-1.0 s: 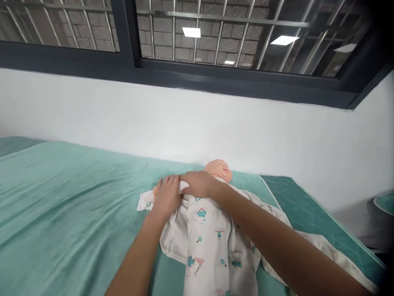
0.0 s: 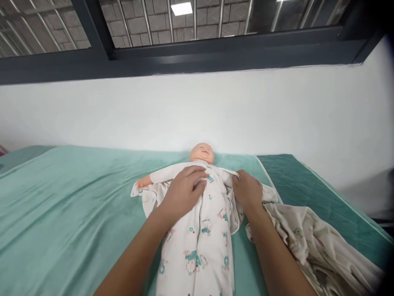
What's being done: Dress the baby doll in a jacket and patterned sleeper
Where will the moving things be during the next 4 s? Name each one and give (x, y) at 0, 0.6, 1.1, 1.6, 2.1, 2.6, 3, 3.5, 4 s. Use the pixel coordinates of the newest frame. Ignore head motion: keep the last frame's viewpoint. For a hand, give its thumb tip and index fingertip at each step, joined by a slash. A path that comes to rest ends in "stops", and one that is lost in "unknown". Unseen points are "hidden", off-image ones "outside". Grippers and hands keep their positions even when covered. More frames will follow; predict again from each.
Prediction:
baby doll: (200, 177) (195, 173) (193, 173) (178, 173) (187, 176) (189, 180) (190, 180) (192, 188) (192, 188)
white baby pants with teal print: (198, 234) (198, 234) (198, 234) (198, 234) (198, 234) (180, 239) (180, 244) (177, 270) (176, 290)
white baby jacket with teal print: (229, 197) (234, 199) (234, 200) (222, 196) (233, 205) stops
left hand: (203, 180)/(210, 175) (225, 178)/(227, 176) (230, 179)/(232, 177) (211, 168)/(214, 163) (230, 182)/(231, 174) (178, 175)/(178, 168) (179, 182)/(177, 188) (171, 189)/(161, 206) (155, 206)/(148, 225)
right hand: (237, 176)/(235, 177) (241, 175)/(239, 177) (240, 173)/(239, 178) (245, 174)/(242, 172) (254, 178)/(251, 159) (190, 191)/(197, 172) (188, 195)/(193, 178) (198, 203)/(206, 209) (209, 224)/(225, 238)

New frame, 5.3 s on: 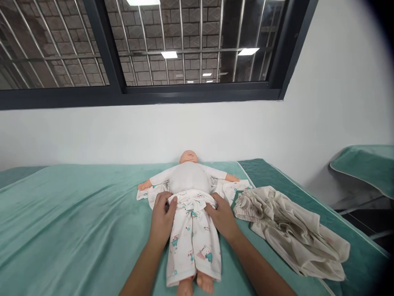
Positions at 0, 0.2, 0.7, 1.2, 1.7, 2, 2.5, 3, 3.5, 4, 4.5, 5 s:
white baby pants with teal print: (193, 234) (194, 236) (194, 245) (195, 243) (196, 239) (199, 245) (199, 259) outside hidden hidden hidden (150, 273)
left hand: (175, 198)/(175, 198) (174, 214)/(176, 221) (177, 227)/(175, 220) (176, 225)/(175, 230) (174, 225)/(177, 236) (181, 258)/(181, 259) (178, 258)/(180, 253) outside unknown
right hand: (206, 201)/(208, 205) (206, 203)/(208, 207) (209, 229)/(214, 236) (208, 225)/(217, 234) (206, 220)/(215, 229) (209, 224)/(213, 228) outside/(212, 263) outside unknown

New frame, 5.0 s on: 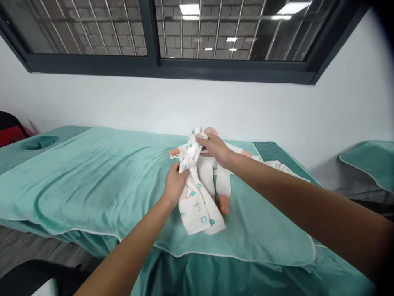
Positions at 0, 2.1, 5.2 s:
white baby pants with teal print: (196, 187) (181, 180) outside
left hand: (190, 171)/(187, 166) (189, 164)/(184, 164) (218, 251)/(221, 249)
right hand: (197, 140)/(200, 140) (209, 152)/(212, 151) unknown

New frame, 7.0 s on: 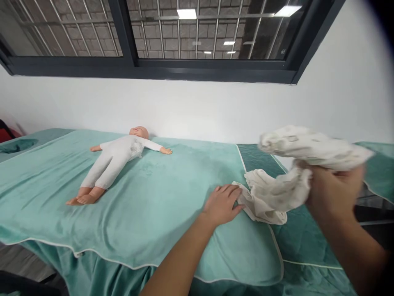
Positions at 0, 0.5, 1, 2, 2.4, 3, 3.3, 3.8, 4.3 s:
cream patterned baby jacket: (263, 200) (262, 195) (189, 174) (176, 153) (148, 181) (176, 158) (176, 176) (185, 204) (181, 196)
cream patterned baby pants: hidden (293, 198) (287, 197) (277, 195) stops
left hand: (242, 205)/(243, 190) (234, 192)/(235, 191) (170, 168)/(172, 159) (186, 112)/(189, 114) (156, 66)/(163, 76) (148, 112)/(145, 112) (223, 89)/(235, 81) (177, 182)/(176, 181) (182, 154)/(182, 154)

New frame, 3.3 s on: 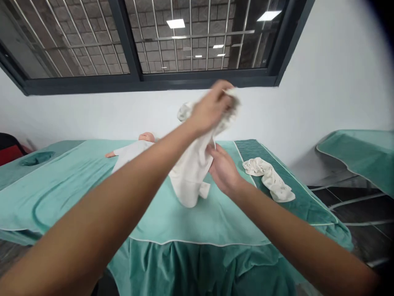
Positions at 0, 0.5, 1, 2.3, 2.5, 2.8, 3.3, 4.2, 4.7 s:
cream patterned baby jacket: (196, 160) (198, 188) (195, 180) (202, 176) (196, 185) (196, 186) (197, 174) (197, 167) (196, 168)
left hand: (221, 103)/(228, 97) (188, 175)/(187, 174) (193, 150)/(192, 150) (168, 152)/(163, 154) (175, 166)/(176, 161) (184, 176)/(185, 172) (187, 160)/(182, 156) (189, 160)/(182, 157) (190, 172)/(184, 167)
right hand: (208, 149)/(200, 149) (216, 190)/(216, 185) (199, 153)/(196, 154) (242, 153)/(236, 152) (216, 170)/(212, 161) (202, 174)/(207, 169) (206, 159)/(212, 154) (200, 160)/(208, 155) (200, 171)/(207, 164)

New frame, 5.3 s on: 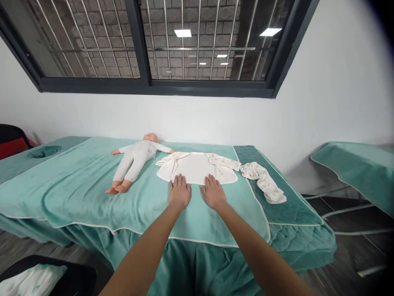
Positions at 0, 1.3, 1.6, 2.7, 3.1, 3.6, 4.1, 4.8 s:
cream patterned baby jacket: (197, 168) (202, 168) (204, 167) (207, 169) (209, 171) (203, 168) (203, 169) (201, 171)
left hand: (189, 184)/(185, 176) (172, 169)/(173, 167) (191, 176)/(194, 173) (166, 163)/(163, 157) (185, 174)/(185, 171) (169, 173)/(168, 172) (176, 176)/(178, 175) (175, 174)/(177, 174)
right hand: (202, 185)/(206, 177) (182, 154)/(184, 155) (182, 156)/(189, 155) (189, 158)/(189, 157) (193, 158)/(192, 156) (182, 153)/(182, 149) (179, 170)/(180, 160) (218, 154)/(220, 160)

